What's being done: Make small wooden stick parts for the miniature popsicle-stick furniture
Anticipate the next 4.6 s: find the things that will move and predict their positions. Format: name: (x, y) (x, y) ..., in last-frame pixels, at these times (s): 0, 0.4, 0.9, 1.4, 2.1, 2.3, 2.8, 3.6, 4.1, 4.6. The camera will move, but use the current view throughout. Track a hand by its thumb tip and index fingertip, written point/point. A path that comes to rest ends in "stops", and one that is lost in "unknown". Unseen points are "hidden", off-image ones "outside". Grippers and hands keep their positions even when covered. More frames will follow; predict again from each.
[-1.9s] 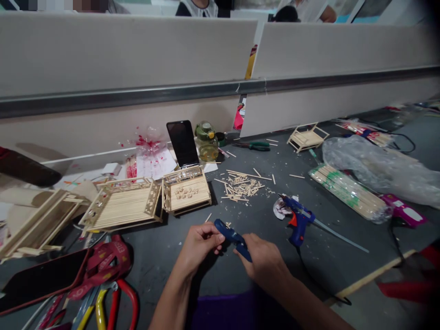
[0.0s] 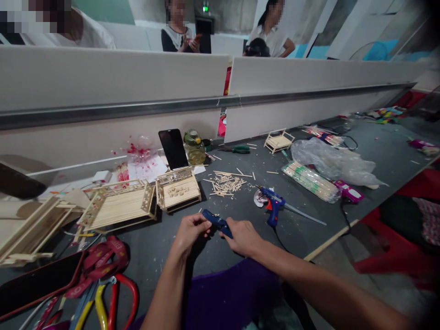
blue hand cutter: (217, 223) (217, 222) (214, 224) (238, 210) (251, 224) (251, 225) (252, 225) (249, 210) (222, 226) (221, 229)
left hand: (214, 223)/(210, 226) (214, 222)/(210, 226) (213, 225)/(210, 227) (210, 206)/(208, 208) (215, 182)/(216, 184) (215, 183)/(217, 185) (217, 200)/(216, 204) (205, 217)/(202, 216) (209, 220)/(211, 220) (214, 224)/(217, 228)
right hand: (222, 233)/(227, 228) (221, 232)/(228, 228) (220, 235)/(226, 229) (231, 222)/(230, 214) (244, 234)/(240, 222) (244, 233)/(240, 221) (243, 234)/(240, 223) (243, 224)/(239, 216) (230, 235)/(227, 222) (230, 237)/(226, 223)

